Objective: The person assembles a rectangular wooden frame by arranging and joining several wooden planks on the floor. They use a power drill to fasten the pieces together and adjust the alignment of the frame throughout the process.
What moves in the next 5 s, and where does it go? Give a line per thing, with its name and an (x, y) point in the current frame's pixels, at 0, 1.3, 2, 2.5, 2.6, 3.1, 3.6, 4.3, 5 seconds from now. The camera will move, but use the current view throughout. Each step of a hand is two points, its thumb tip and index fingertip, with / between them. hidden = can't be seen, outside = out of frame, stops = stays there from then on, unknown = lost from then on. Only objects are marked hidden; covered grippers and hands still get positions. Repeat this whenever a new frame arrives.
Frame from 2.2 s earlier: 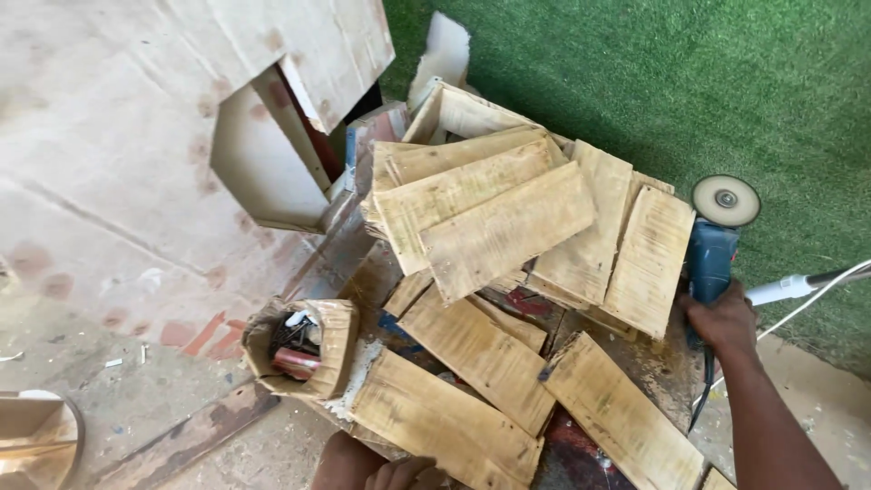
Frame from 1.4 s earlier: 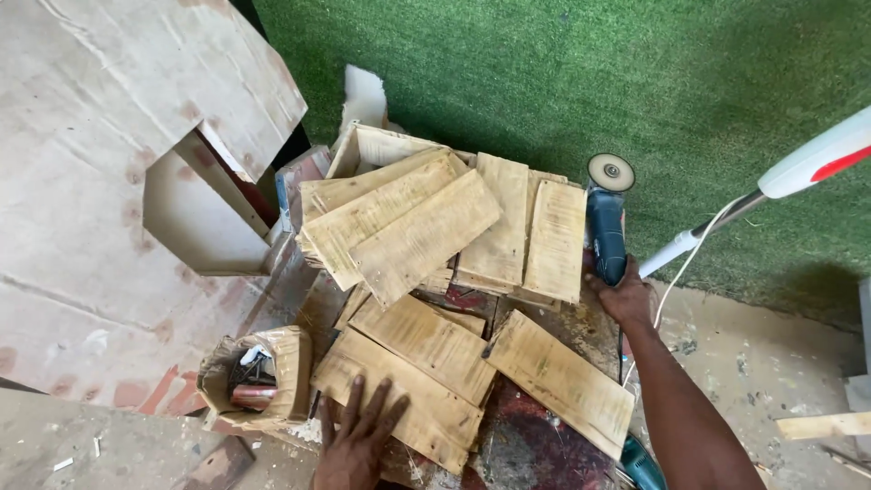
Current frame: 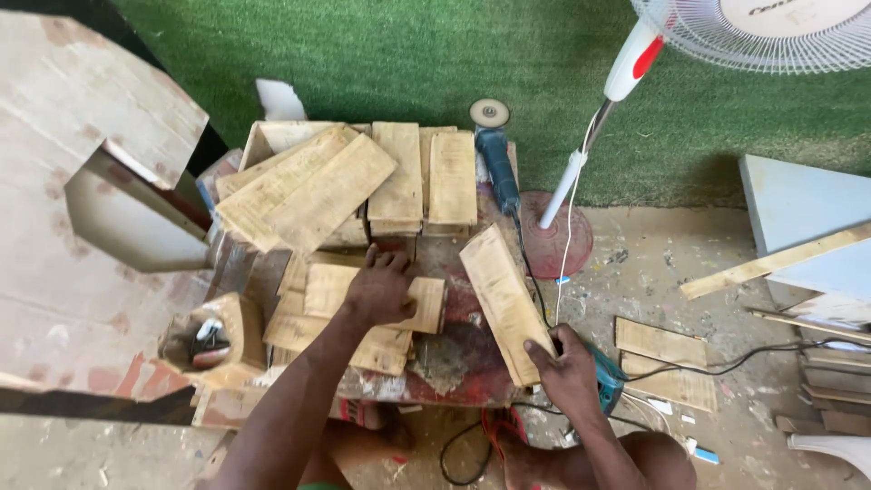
light wooden plank: (508, 304) (505, 318) (506, 307) (499, 301) (499, 300) (504, 289) stops
light wooden plank: (374, 298) (421, 380) (419, 380) (413, 378) (413, 379) (419, 368) (421, 369) (419, 366) (414, 366)
left hand: (411, 304)/(412, 264) (464, 387)/(472, 370) (476, 393)/(486, 378) (468, 391)/(486, 371) (468, 390)/(488, 357) (477, 377)/(502, 348) (480, 381)/(499, 348) (483, 377)/(487, 367) (484, 379)/(489, 365)
right hand: (532, 348)/(544, 347) (513, 399)/(520, 391) (501, 389)/(511, 353) (503, 391)/(503, 358) (506, 388)/(505, 355) (524, 315)/(523, 300) (478, 320)/(497, 281) (487, 326)/(501, 289) (487, 326)/(509, 292)

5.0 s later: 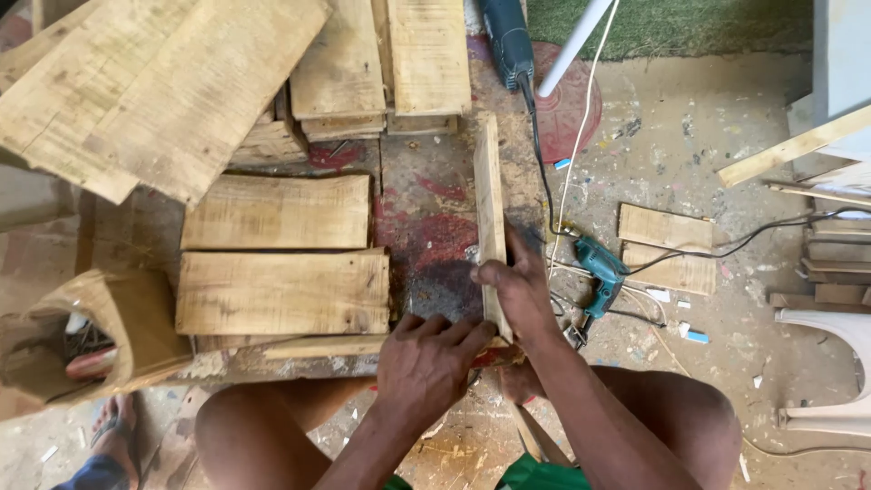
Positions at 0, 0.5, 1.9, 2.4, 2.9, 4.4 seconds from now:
light wooden plank: (491, 225) (487, 228) (520, 239) (510, 247) (513, 246) (525, 254)
light wooden plank: (385, 346) (379, 345) (405, 357) (398, 357) stops
left hand: (479, 349)/(484, 327) (466, 349)/(479, 326) (499, 360)/(489, 334) (492, 360)/(497, 333) stops
right hand: (481, 282)/(504, 221) (477, 280)/(486, 220) (499, 286)/(514, 233) (491, 301)/(508, 245) (494, 298)/(507, 242) (498, 290)/(513, 246)

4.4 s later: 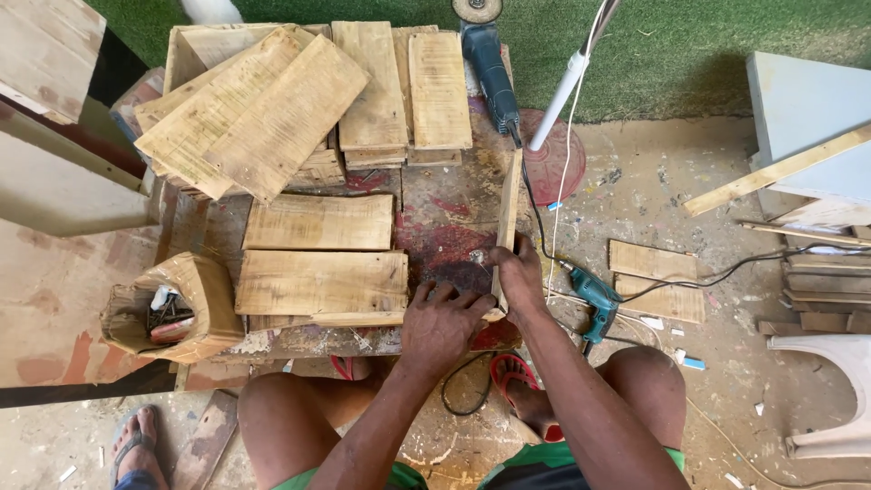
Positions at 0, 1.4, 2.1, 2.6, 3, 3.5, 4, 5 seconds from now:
left hand: (481, 321)/(490, 297) (474, 320)/(473, 309) (479, 319)/(477, 306) (476, 320)/(473, 314) (477, 319)/(476, 312) (475, 318)/(476, 311) (480, 318)/(480, 307) (453, 287)/(445, 260)
right hand: (487, 259)/(499, 232) (495, 260)/(503, 239) (492, 262)/(501, 232) (495, 263)/(502, 240) (495, 264)/(504, 239) (495, 264)/(505, 236) (497, 249)/(508, 219) (499, 293)/(518, 235)

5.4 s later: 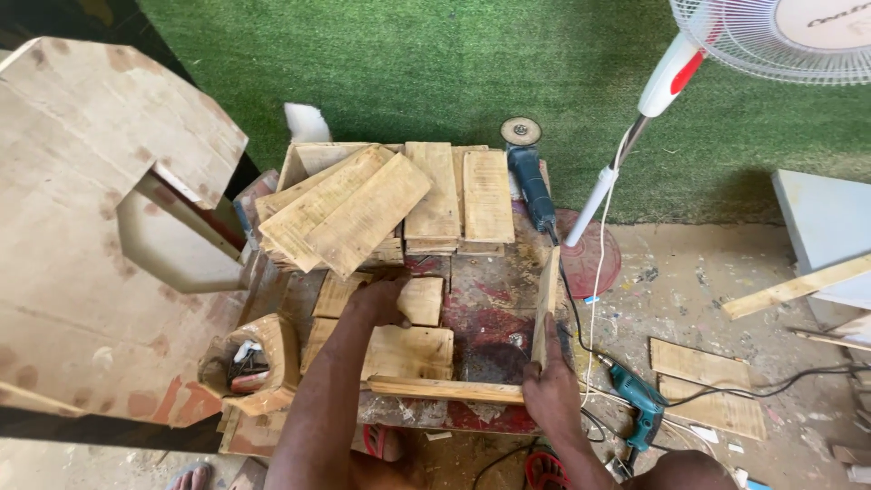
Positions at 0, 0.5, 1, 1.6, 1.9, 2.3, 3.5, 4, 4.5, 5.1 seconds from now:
light wooden plank: (448, 389) (448, 389) (448, 389) (448, 389) (448, 389) (448, 389) (448, 415) (458, 407) stops
light wooden plank: (378, 298) (392, 290) (465, 247) (477, 252) (464, 252) (464, 248) (462, 262) stops
left hand: (402, 327)/(407, 275) (415, 289)/(411, 274) (486, 247)/(489, 238) (453, 260)/(468, 226) (429, 253)/(429, 244) (427, 245)/(428, 236) (473, 418)/(480, 406) (496, 411)/(494, 393) (506, 412)/(496, 396) (505, 412)/(494, 397)

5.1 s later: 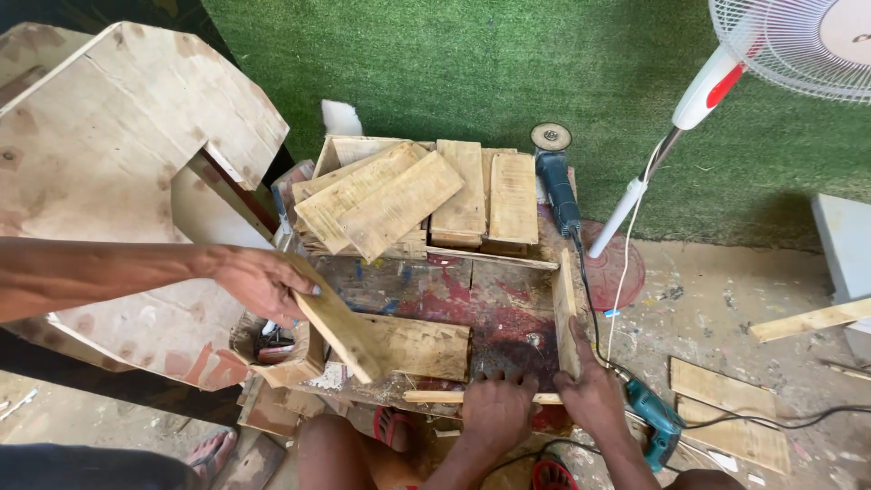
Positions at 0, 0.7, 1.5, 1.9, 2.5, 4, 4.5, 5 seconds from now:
light wooden plank: (568, 318) (571, 319) (571, 321) (573, 316) (578, 314) (576, 317) (586, 323) (578, 329)
light wooden plank: (483, 397) (485, 397) (482, 396) (483, 396) (500, 396) (507, 396) (509, 399) (504, 406)
light wooden plank: (491, 259) (491, 259) (491, 259) (491, 259) (491, 259) (491, 280) (482, 270) (483, 258)
left hand: (529, 406)/(519, 390) (531, 407)/(521, 389) (532, 407)/(520, 389) (531, 407)/(522, 388) (537, 397)/(530, 390) (502, 315)/(510, 268) (500, 274)/(499, 258) (491, 268)/(506, 246)
right hand: (567, 379)/(576, 319) (567, 383)/(579, 319) (553, 374)/(579, 327) (554, 374)/(555, 359) (551, 403)/(561, 363) (572, 410)/(576, 398) (583, 421)/(575, 384) (612, 435)/(569, 373)

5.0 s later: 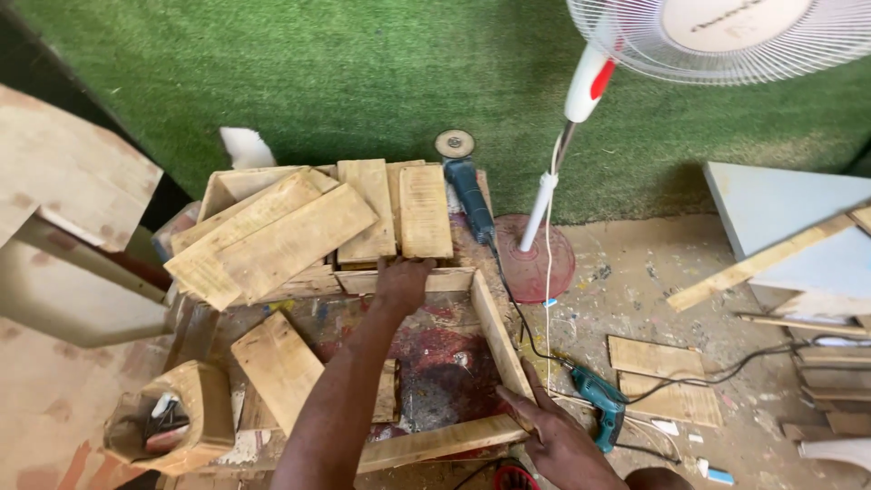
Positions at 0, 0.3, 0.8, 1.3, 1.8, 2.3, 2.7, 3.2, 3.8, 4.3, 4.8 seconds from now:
left hand: (415, 290)/(427, 264) (432, 285)/(429, 264) (422, 273)/(426, 268) (416, 277)/(424, 270) stops
right hand: (546, 451)/(498, 392) (533, 438)/(500, 391) (541, 440)/(503, 389) (539, 442)/(502, 386) (540, 438)/(500, 385) (542, 439)/(498, 394) (535, 439)/(498, 389) stops

